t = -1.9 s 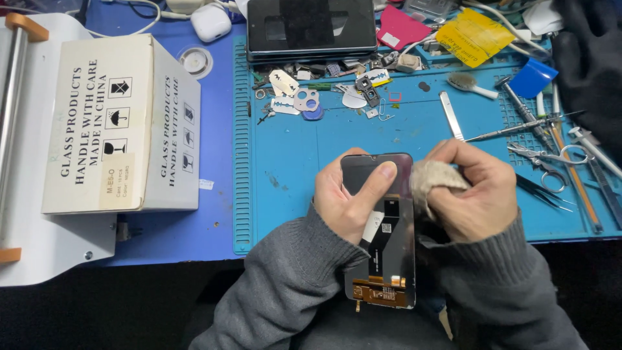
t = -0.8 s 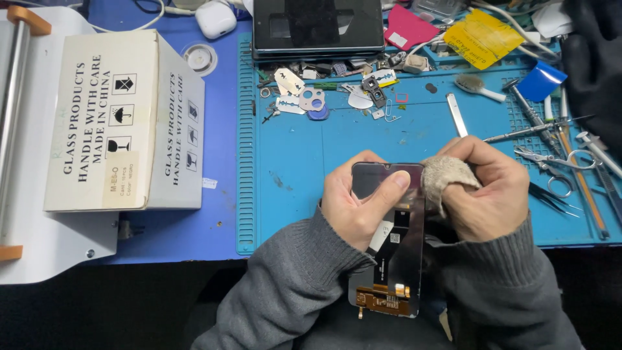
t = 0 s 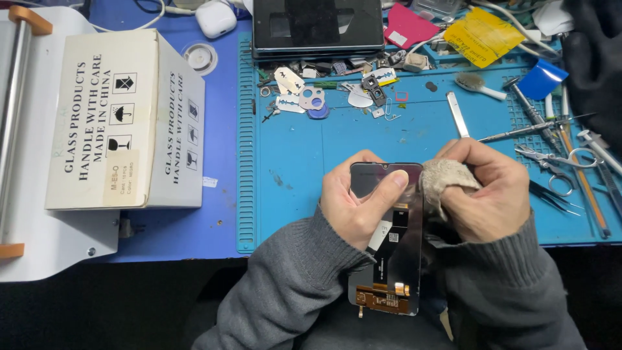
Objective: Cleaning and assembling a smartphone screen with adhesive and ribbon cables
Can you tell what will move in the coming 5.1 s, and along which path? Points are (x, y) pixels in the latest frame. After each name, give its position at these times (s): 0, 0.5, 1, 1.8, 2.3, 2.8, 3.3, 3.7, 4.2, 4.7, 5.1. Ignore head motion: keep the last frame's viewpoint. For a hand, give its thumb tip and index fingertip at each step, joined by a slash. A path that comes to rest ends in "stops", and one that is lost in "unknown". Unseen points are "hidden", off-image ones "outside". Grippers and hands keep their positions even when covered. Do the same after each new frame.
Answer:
smartphone screen with ribbon cable: (386, 238) (387, 239) (381, 230) (381, 212) (382, 213) (384, 223) (384, 230) (382, 234) (382, 227) (380, 223) (378, 220)
beige cleaning cloth: (445, 181) (448, 182) (439, 215) (444, 215) (443, 212) (444, 178) (437, 189) (439, 175) (440, 171) (431, 183) (437, 226)
left hand: (401, 173)/(386, 189) (404, 175)/(389, 188) (384, 158)/(384, 149) (383, 152)/(396, 146) (389, 155)/(401, 146) (403, 167)/(398, 168) (395, 163)/(388, 172) (395, 166)/(390, 174) (396, 164)/(392, 167) (386, 161)/(379, 170) (382, 157)/(374, 161)
right hand: (446, 187)/(440, 185) (442, 184)/(441, 186) (413, 210)/(427, 212) (415, 214)/(424, 205) (412, 211)/(425, 203) (438, 170)/(427, 169) (427, 193)/(421, 185) (430, 176)/(423, 174) (440, 178)/(430, 172) (429, 188)/(424, 183) (431, 228)/(428, 231)

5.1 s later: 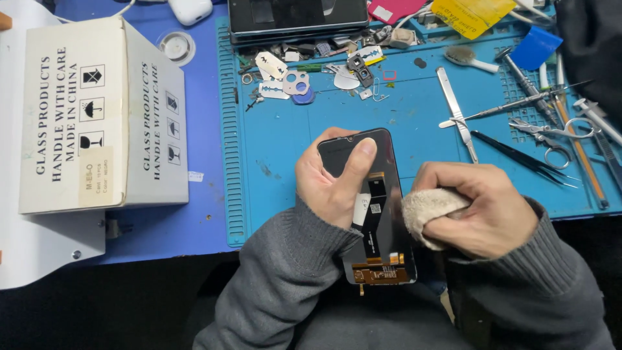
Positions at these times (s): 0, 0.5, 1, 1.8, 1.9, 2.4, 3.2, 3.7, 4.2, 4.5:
smartphone screen with ribbon cable: (369, 208) (372, 213) (375, 231) (366, 243) (367, 242) (367, 242) (364, 239) (371, 238) stops
beige cleaning cloth: (431, 210) (431, 197) (457, 187) (458, 211) (461, 211) (458, 199) (450, 191) (456, 189) (448, 187) (441, 182)
left hand: (369, 142)/(362, 147) (378, 149)/(375, 156) (410, 181)/(404, 184) (419, 214)/(392, 215) (420, 212)/(399, 214) (422, 207)/(401, 210) (423, 205)/(404, 205) (429, 203)/(400, 202) (414, 204)/(387, 200) (415, 205)/(394, 200)
right hand: (425, 213)/(422, 216) (426, 200)/(423, 200) (458, 190)/(436, 184) (450, 217)/(433, 211) (455, 216)/(434, 212) (448, 202)/(429, 197) (441, 197)/(423, 191) (438, 196)/(430, 193) (430, 197)/(423, 191) (432, 190)/(420, 186)

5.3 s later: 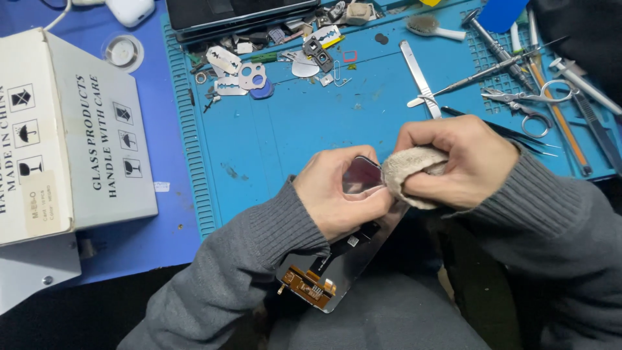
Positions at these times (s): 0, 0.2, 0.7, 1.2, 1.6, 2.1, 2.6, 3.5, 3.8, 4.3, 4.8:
smartphone screen with ribbon cable: (344, 233) (346, 231) (346, 231) (347, 228) (355, 231) (357, 223) stops
beige cleaning cloth: (411, 168) (408, 164) (405, 162) (576, 142) (504, 57) stops
black curved tweezers: (507, 132) (507, 132) (507, 132) (507, 132) (507, 132) (498, 123) (486, 111) (473, 127) stops
left hand: (385, 195)/(366, 192) (388, 190)/(364, 186) (389, 193)/(371, 190) (396, 176)/(372, 182) (402, 175)/(375, 180) (400, 170)/(382, 171) (397, 168)/(380, 171) (392, 168)/(375, 171) (393, 169)/(376, 172) (394, 174)/(380, 170) (396, 176)/(383, 172)
right hand: (406, 175)/(399, 173) (406, 171)/(400, 168) (401, 172)/(399, 170) (501, 167)/(493, 127) (520, 125)/(524, 71) (523, 121)/(520, 106) (450, 120)/(464, 103) (421, 130)/(446, 123) (418, 133)/(447, 129) (419, 137)/(445, 130) (423, 139)/(445, 126)

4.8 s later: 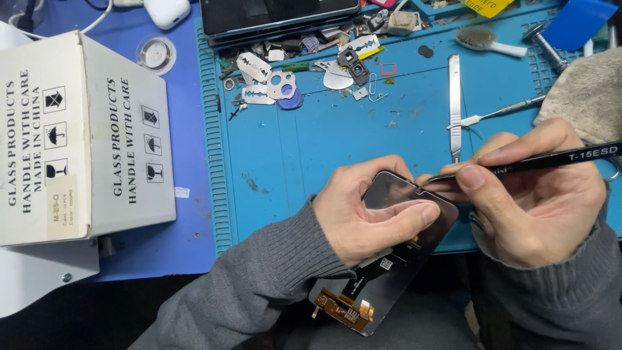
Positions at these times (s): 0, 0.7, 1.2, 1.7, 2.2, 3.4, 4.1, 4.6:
left hand: (432, 207)/(417, 200) (431, 208)/(414, 201) (433, 210)/(417, 205) (434, 211)/(418, 206) (437, 219)/(415, 219) (433, 214)/(419, 209) (432, 213)/(419, 206) (432, 217)/(416, 212)

